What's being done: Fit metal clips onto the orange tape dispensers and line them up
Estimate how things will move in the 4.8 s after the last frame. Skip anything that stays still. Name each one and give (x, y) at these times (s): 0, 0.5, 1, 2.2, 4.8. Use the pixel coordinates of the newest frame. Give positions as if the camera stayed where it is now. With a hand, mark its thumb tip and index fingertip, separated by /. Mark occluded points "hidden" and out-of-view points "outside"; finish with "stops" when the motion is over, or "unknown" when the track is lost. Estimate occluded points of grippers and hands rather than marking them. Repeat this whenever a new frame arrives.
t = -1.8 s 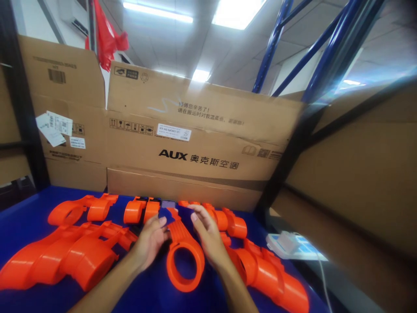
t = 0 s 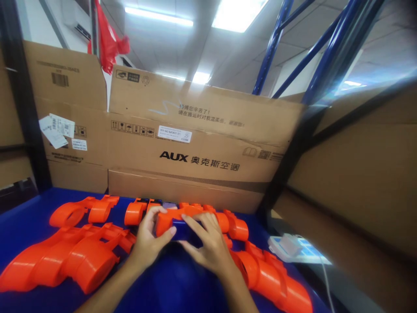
orange tape dispenser: (171, 223) (177, 215) (166, 215) (114, 210) (117, 209)
blue plastic flap: (184, 231) (193, 222) (184, 198) hidden hidden
left hand: (175, 225)/(166, 210) (178, 235)/(174, 206) (163, 217)/(162, 201) (115, 193)/(107, 193) unknown
right hand: (183, 239)/(183, 213) (189, 231)/(194, 205) (216, 215)/(200, 200) (220, 213)/(204, 207) (151, 233)/(144, 226)

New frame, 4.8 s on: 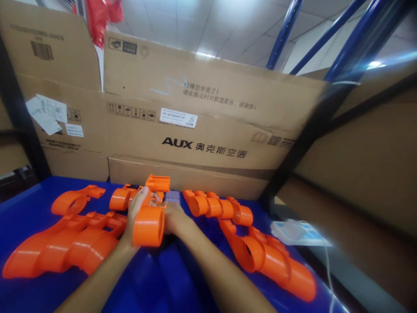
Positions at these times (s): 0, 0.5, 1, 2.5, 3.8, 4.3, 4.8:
orange tape dispenser: hidden hidden (167, 234) (170, 238) (180, 243) (182, 247) (162, 233)
silver metal blade strip: hidden hidden (192, 197) (197, 202) (191, 199) (185, 200) (173, 192)
right hand: (156, 220)/(149, 214) (157, 221)/(153, 219) (199, 197)/(199, 196) (204, 203)/(202, 203) (202, 204)/(199, 200) (199, 218)/(188, 202) (180, 233)/(180, 228)

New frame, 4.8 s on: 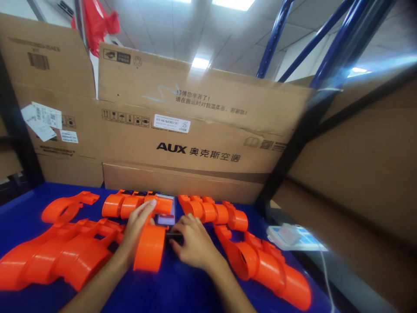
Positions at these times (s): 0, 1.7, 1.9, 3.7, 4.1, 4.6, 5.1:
orange tape dispenser: (152, 239) (160, 252) (157, 251) (155, 249) (156, 248) (150, 242) (143, 237)
silver metal blade strip: (165, 197) (174, 205) (171, 202) (169, 199) (169, 200) (163, 195) (157, 191)
left hand: (155, 201)/(152, 214) (165, 210)/(167, 209) (163, 208)/(165, 207) stops

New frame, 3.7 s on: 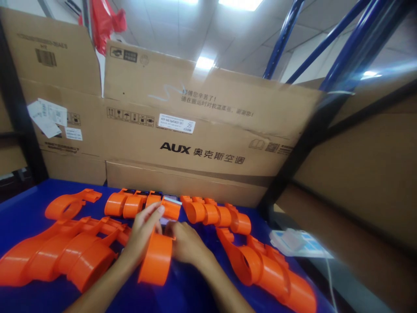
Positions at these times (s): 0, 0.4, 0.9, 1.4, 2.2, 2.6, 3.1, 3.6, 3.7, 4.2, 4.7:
orange tape dispenser: (158, 250) (159, 250) (152, 243) (146, 237) (173, 254) (175, 257) (167, 260) stops
silver metal blade strip: (172, 200) (172, 200) (166, 196) (160, 191) hidden hidden hidden hidden hidden hidden hidden
shiny black metal clip: hidden hidden hidden hidden (180, 210) (179, 212) (173, 212) stops
right hand: (163, 238)/(165, 239) (158, 245)/(163, 239) (163, 234)/(161, 231) (161, 240)/(159, 232) (190, 214)/(188, 206) (185, 217)/(184, 209) (199, 212)/(196, 212) (188, 235)/(185, 224) (188, 234)/(186, 225) (199, 226)/(194, 225) (192, 214)/(193, 205)

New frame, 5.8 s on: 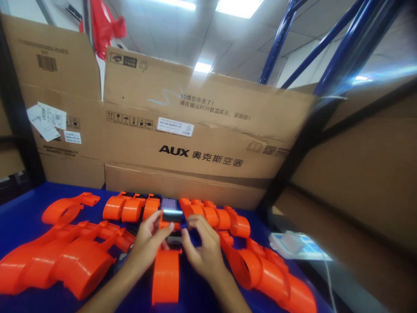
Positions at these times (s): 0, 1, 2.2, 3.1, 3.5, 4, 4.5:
orange tape dispenser: (167, 265) (172, 280) (159, 258) (186, 259) (192, 248) (191, 237) (190, 237)
blue plastic flap: (194, 235) (188, 229) hidden (185, 216) (187, 216) (188, 223) (187, 222)
left hand: (175, 222)/(172, 214) (185, 238)/(184, 213) (157, 207)/(174, 211) (166, 215)/(179, 211) (167, 220)/(170, 205) (173, 225)/(167, 205) (171, 223)/(166, 205)
right hand: (187, 228)/(188, 233) (193, 220)/(185, 211) (189, 237)/(190, 243) (195, 219)/(189, 213) (196, 222)/(194, 207) (194, 227)/(193, 214) (192, 226)/(192, 214)

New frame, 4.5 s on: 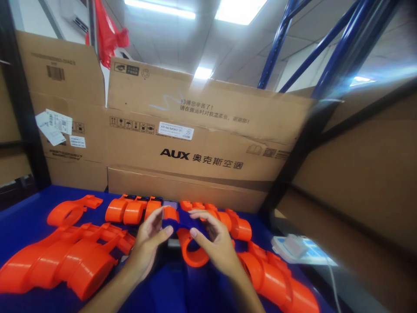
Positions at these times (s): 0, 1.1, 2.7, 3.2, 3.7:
orange tape dispenser: (189, 238) (167, 226) hidden (99, 207) (99, 207)
orange tape dispenser: (69, 212) (69, 212) (69, 212) (81, 197) (95, 179)
blue plastic flap: (187, 224) (182, 235) hidden hidden hidden
right hand: (192, 229)/(192, 216) (183, 245)/(183, 218) (215, 214)/(194, 214) (216, 213)/(195, 214) (205, 214)/(194, 214)

